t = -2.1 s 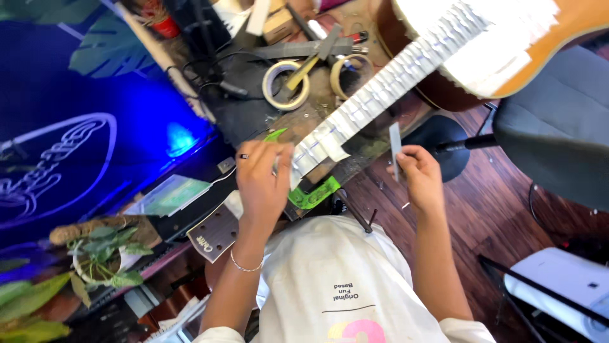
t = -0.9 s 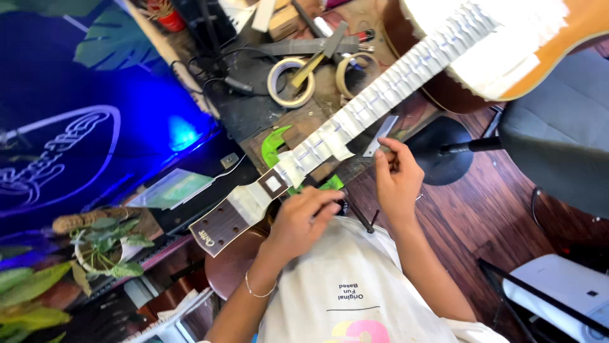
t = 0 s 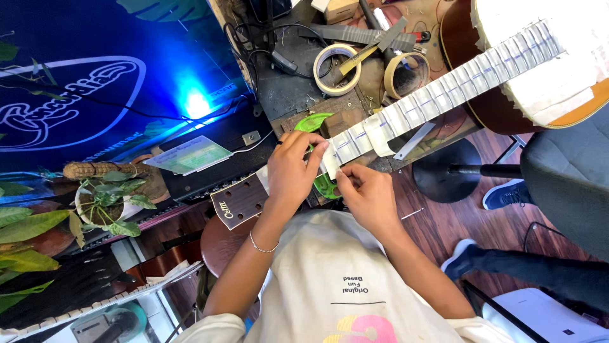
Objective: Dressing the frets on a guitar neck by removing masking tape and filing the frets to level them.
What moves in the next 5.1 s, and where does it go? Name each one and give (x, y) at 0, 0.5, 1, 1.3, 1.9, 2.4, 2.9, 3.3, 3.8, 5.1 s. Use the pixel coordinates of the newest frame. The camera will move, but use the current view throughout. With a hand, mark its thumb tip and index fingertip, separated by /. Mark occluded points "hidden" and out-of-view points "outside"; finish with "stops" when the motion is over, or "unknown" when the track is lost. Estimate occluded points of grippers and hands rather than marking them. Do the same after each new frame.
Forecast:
masking tape strip: (329, 160) (321, 183) (323, 189) (315, 193) (309, 171) (310, 166) stops
left hand: (324, 142)/(323, 145) (320, 179)/(317, 165) (313, 199)/(309, 171) (305, 191)/(303, 167) (305, 151)/(309, 135) (306, 145)/(311, 137) (308, 144)/(310, 136) (307, 144)/(308, 134) (308, 145)/(308, 136) (304, 153)/(301, 132)
right hand: (340, 175)/(336, 179) (340, 191)/(339, 172) (341, 189)/(345, 191) (326, 203)/(328, 195) (318, 184)/(315, 199) (320, 180)/(315, 193) stops

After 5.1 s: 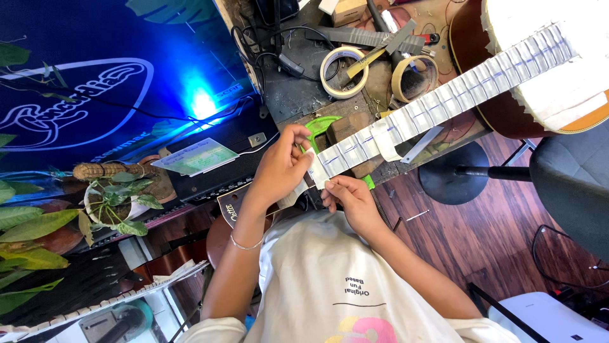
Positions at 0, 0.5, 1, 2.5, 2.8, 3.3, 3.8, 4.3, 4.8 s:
left hand: (309, 156)/(307, 136) (327, 181)/(323, 148) (328, 182)/(319, 147) (313, 156)/(315, 158) (320, 177)/(323, 152) (316, 177)/(325, 147) (314, 173)/(324, 148) (305, 155)/(324, 142) (308, 151)/(315, 139)

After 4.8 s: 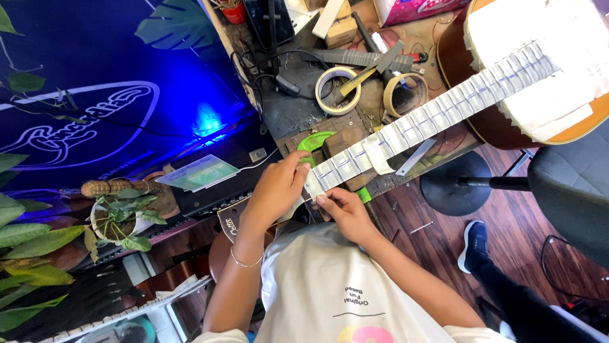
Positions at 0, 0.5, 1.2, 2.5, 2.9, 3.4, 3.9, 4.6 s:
masking tape strip: (377, 154) (377, 154) (375, 156) (329, 187) (306, 186) stops
left hand: (305, 166)/(311, 154) (320, 198)/(313, 169) (322, 199)/(309, 167) (328, 192)/(318, 159) (295, 168)/(297, 169) (302, 175)/(304, 177) (297, 170)/(297, 176) (300, 167)/(300, 173)
right hand: (318, 198)/(316, 205) (320, 200)/(317, 205) (394, 175)/(387, 188) (340, 197)/(339, 202) (313, 205)/(312, 211) (310, 203)/(306, 216) (307, 201)/(301, 215) (311, 202)/(307, 214)

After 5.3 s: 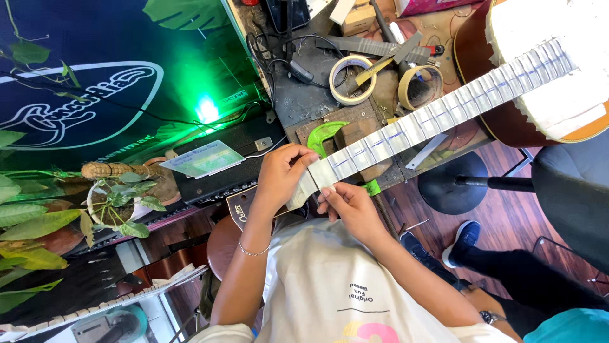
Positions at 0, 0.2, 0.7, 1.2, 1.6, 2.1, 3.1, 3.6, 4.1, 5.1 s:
left hand: (315, 152)/(315, 158) (315, 151)/(315, 157) (316, 152)/(316, 158) (315, 151)/(316, 157) (315, 152)/(314, 158) (316, 155)/(314, 162) (316, 157)/(312, 165) (314, 163)/(312, 150) (324, 180)/(320, 149) (304, 146)/(303, 139)

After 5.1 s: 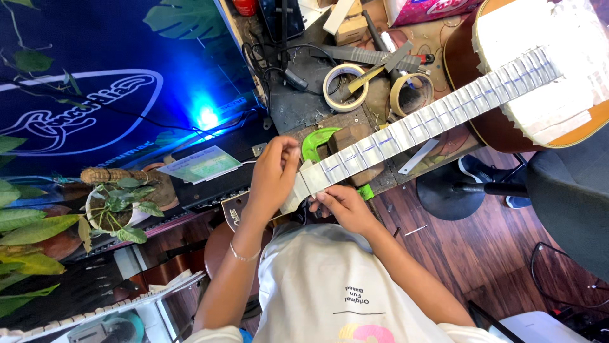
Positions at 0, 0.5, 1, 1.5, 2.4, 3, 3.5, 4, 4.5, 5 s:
left hand: (297, 151)/(297, 145) (323, 191)/(314, 158) (324, 187)/(315, 160) (325, 187)/(314, 163) (334, 187)/(316, 163) (326, 184)/(313, 168) (312, 161)/(309, 175) (328, 192)/(312, 159) (321, 190)/(315, 164) (329, 185)/(321, 161)
right hand: (317, 194)/(313, 208) (320, 196)/(319, 208) (325, 196)/(323, 201) (345, 196)/(338, 199) (347, 185)/(342, 189) (351, 181)/(345, 185) stops

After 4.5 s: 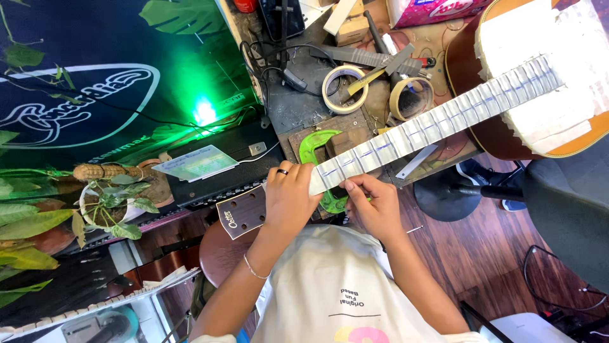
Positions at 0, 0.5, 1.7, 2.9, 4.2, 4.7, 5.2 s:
left hand: (317, 192)/(312, 167) (325, 188)/(318, 163) (328, 188)/(324, 151) (320, 197)/(309, 172) (302, 181)/(305, 175) (303, 180)/(305, 177) (299, 175)/(307, 177)

